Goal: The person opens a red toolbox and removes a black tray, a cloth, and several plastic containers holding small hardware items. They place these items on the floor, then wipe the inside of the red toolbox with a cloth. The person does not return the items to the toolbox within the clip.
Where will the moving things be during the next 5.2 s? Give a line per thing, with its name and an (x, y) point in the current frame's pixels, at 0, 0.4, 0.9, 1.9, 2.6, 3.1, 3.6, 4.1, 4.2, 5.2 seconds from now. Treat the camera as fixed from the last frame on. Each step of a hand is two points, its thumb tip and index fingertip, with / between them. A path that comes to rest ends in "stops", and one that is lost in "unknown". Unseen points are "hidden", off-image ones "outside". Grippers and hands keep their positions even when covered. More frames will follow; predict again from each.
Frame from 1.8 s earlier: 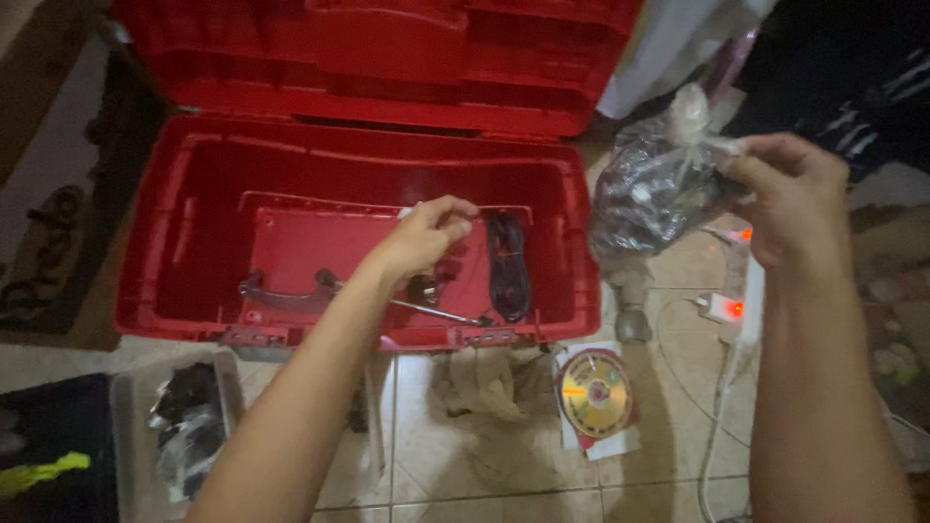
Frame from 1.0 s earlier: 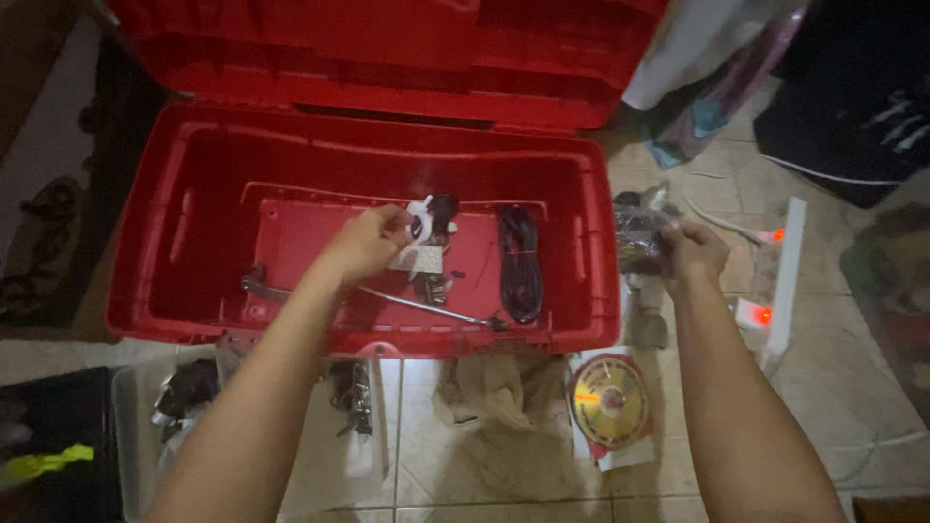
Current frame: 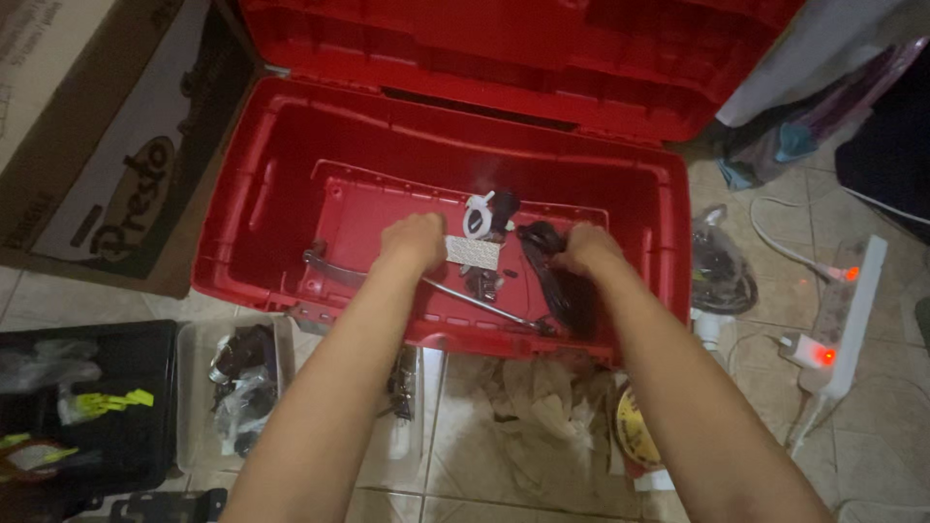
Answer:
coiled black cable: (554, 272) (623, 218) (702, 344) (635, 394) stops
metal support rod with hinged bracket: (443, 289) (446, 287) (470, 284) (529, 270) (215, 366) (22, 438) (109, 391) (120, 395) (127, 401) (174, 383)
left hand: (438, 261)/(436, 235) (435, 262)/(435, 250) (436, 277)/(442, 278) (519, 257)/(522, 238) (240, 337)/(239, 318) (51, 463)/(87, 460) (111, 411)/(121, 416) (134, 409)/(125, 414) (143, 411)/(135, 412) (190, 311)/(182, 293)
right hand: (551, 268)/(570, 251) (631, 212)/(640, 176) (691, 327)/(699, 311) (550, 274)/(553, 250) (320, 345)/(323, 329) (168, 369)/(109, 346) (219, 393)/(183, 367) (232, 389)/(212, 365) (235, 388)/(211, 365) (494, 242)/(477, 200)

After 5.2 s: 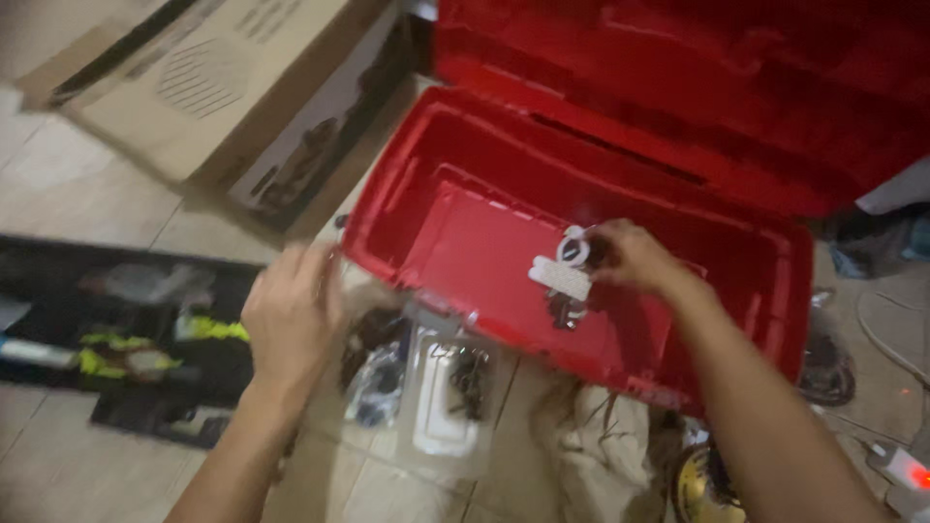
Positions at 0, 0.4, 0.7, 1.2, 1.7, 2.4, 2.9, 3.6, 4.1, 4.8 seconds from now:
white adhesive strips with red print: (559, 278) (562, 290) (567, 295) (554, 288) (556, 285) (562, 227) (551, 232) (485, 243) (425, 379) (374, 350)
clear plastic container of screws and hex keys: (450, 395) (450, 395) (450, 395) (450, 395) (450, 395) (450, 395) (450, 395) (450, 395) (454, 391) (476, 437)
clear rectangular plastic container: hidden hidden hidden hidden hidden hidden hidden hidden (450, 399) (471, 447)
round white plastic holder: (574, 248) (589, 254) (593, 256) (604, 262) (617, 267) (592, 276) stops
left hand: (338, 278)/(335, 260) (547, 292)/(567, 215) (569, 310)/(577, 237) (535, 281)/(534, 270) (542, 277)/(548, 266) (548, 223)/(569, 225) (506, 233)/(519, 209) (475, 271)/(472, 263) (423, 404)/(410, 400) (370, 371)/(370, 367)
right hand: (593, 278)/(586, 236) (600, 284)/(598, 242) (601, 299)/(597, 240) (603, 292)/(605, 251) (618, 298)/(614, 261) (602, 208)/(577, 228) (569, 231)/(563, 218) (528, 251)/(528, 242) (486, 386)/(505, 386) (487, 393)/(488, 385)

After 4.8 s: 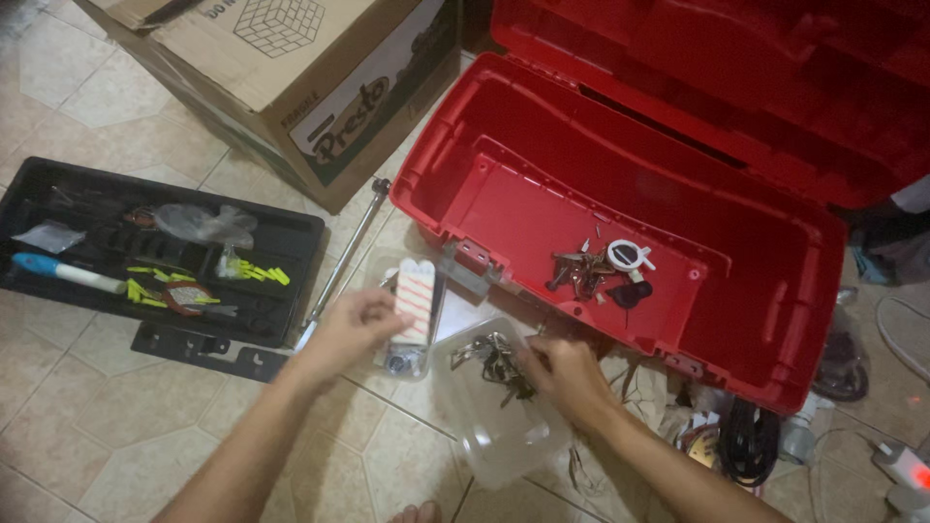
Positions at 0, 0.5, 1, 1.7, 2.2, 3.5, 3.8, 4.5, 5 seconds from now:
white adhesive strips with red print: (414, 301) (414, 314) (436, 328) stops
clear plastic container of screws and hex keys: (498, 400) (581, 266) (548, 263) (532, 254) (546, 250) (609, 286) (567, 251) (577, 204) (544, 160)
clear rectangular plastic container: (498, 404) (581, 271) (548, 269) (528, 258) (536, 256) (388, 185) (327, 284) (324, 297) (324, 297)
left hand: (409, 320)/(408, 317) (418, 331)/(403, 317) (441, 268)/(444, 257) (479, 264)/(469, 241) (476, 258)/(470, 232) (328, 171)/(351, 170) (283, 259)/(283, 267) (532, 168)/(509, 153) (517, 127)/(509, 128)
right hand: (519, 354)/(520, 347) (617, 227)/(624, 190) (588, 225)/(594, 205) (572, 206)/(585, 192) (589, 205)/(598, 198) (641, 227)/(635, 198) (603, 202)/(602, 176) (628, 164)/(637, 134) (656, 223)/(649, 206)

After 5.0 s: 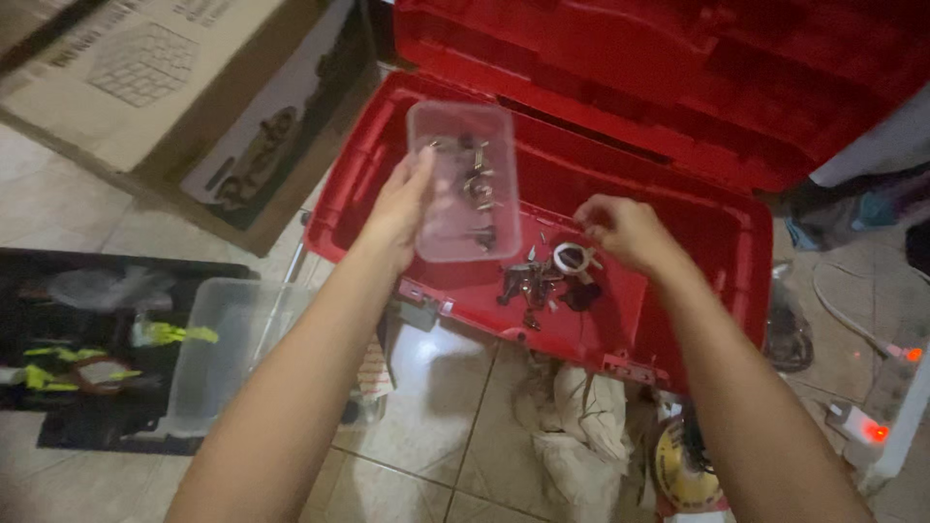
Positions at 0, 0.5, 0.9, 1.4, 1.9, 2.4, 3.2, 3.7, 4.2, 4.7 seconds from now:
clear plastic container of screws and hex keys: (464, 182) (458, 203) (463, 199) (471, 191) (463, 158) (298, 187) (445, 193) (454, 213) (456, 212) (459, 189)
round white plastic holder: (573, 260) (575, 255) (602, 215) (486, 268) (480, 292) (267, 336) (276, 341) stops
bent metal hook: hidden hidden hidden hidden hidden hidden (535, 284) (551, 291) (558, 251) (575, 223)
left hand: (428, 153)/(426, 151) (421, 172)/(424, 175) (424, 166)/(430, 172) (429, 164)/(432, 169) (405, 135)/(421, 144) (215, 157)/(259, 166) (411, 175)/(403, 169) (425, 205)/(412, 194) (428, 202)/(417, 191) (411, 162)/(414, 165)
right hand: (584, 232)/(575, 215) (577, 281)/(570, 241) (595, 223)/(582, 209) (491, 296)/(476, 262) (490, 307)/(469, 268) (254, 344)/(247, 316) (553, 261)/(551, 248) (564, 273)/(565, 266) (577, 237)/(578, 234) (600, 184)/(595, 184)

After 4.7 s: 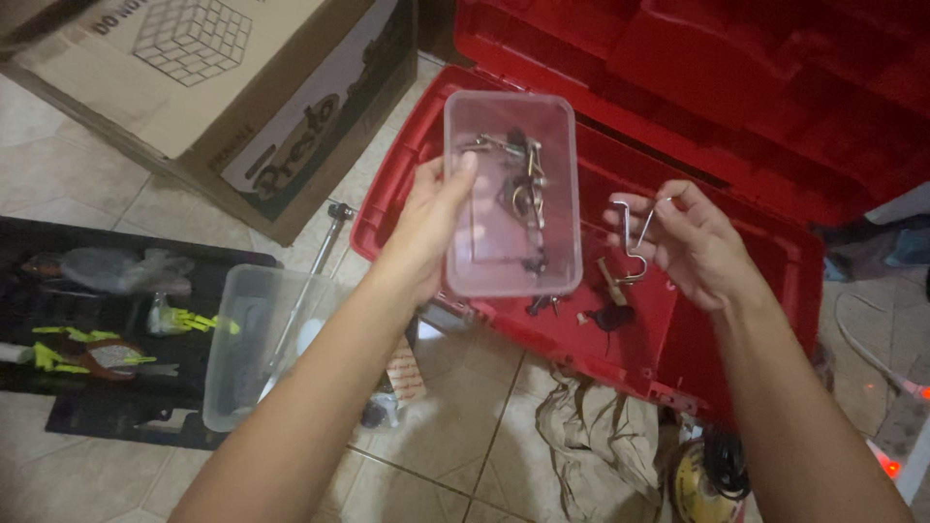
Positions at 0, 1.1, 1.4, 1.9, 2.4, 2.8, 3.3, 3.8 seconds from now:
clear plastic container of screws and hex keys: (511, 193) (321, 239) (169, 265) (143, 292) (140, 278) (130, 276) (190, 247) (378, 191)
clear rectangular plastic container: (269, 346) (269, 346) (269, 346) (264, 335) (221, 355) (280, 319) (261, 334) (288, 308)
bent metal hook: (634, 240) (441, 251) (309, 308) hidden hidden hidden hidden hidden
left hand: (468, 163)/(463, 164) (229, 201)/(286, 185) (39, 229)/(127, 216) (28, 267)/(102, 254) (14, 255)/(97, 244) (4, 255)/(88, 244) (75, 217)/(144, 207) (295, 150)/(345, 156)
right hand: (662, 200)/(656, 199) (432, 238)/(416, 213) (288, 327)/(273, 279) (316, 284)/(311, 258) (287, 276)/(279, 259) (348, 321)/(341, 295) (261, 323)/(250, 307) (543, 245)/(518, 233)

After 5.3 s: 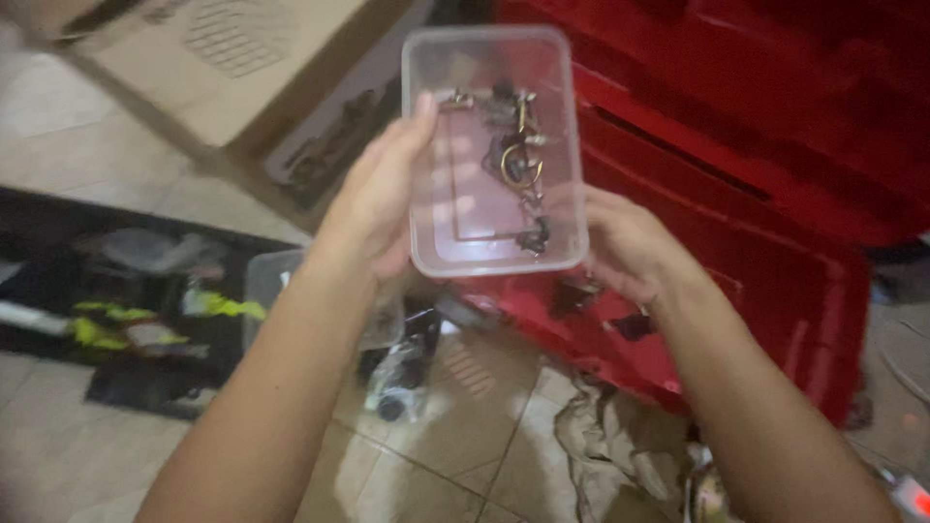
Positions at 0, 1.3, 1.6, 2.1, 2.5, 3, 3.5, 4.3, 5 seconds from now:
clear plastic container of screws and hex keys: (494, 151) (461, 204) (463, 202) (451, 198) (393, 144) (386, 170) (425, 177) (429, 187) (446, 195)
brass and steel latch piece: hidden (611, 279) (624, 281) (659, 246) (485, 284) hidden hidden hidden hidden
cream plastic tube piece: (632, 284) (632, 284) (632, 284) (632, 284) (632, 284) (632, 284) (632, 284) (632, 284) (585, 288)
small black plastic part: (634, 325) (634, 325) (634, 325) (634, 325) (634, 325) (634, 325) (634, 325) (661, 301) hidden
left hand: (423, 103)/(446, 121) (403, 157)/(429, 168) (405, 153)/(432, 166) (389, 149)/(420, 166) (295, 97)/(359, 111) (301, 121)/(354, 135) (356, 127)/(411, 151) (366, 138)/(406, 153) (386, 147)/(417, 164)
right hand: (565, 210)/(539, 196) (619, 294)/(616, 278) (636, 274)/(632, 274) (694, 205)/(658, 215) (463, 232)/(453, 222) (317, 265)/(321, 236) (625, 314)/(636, 284) (645, 287)/(665, 294) (593, 296)/(594, 262)

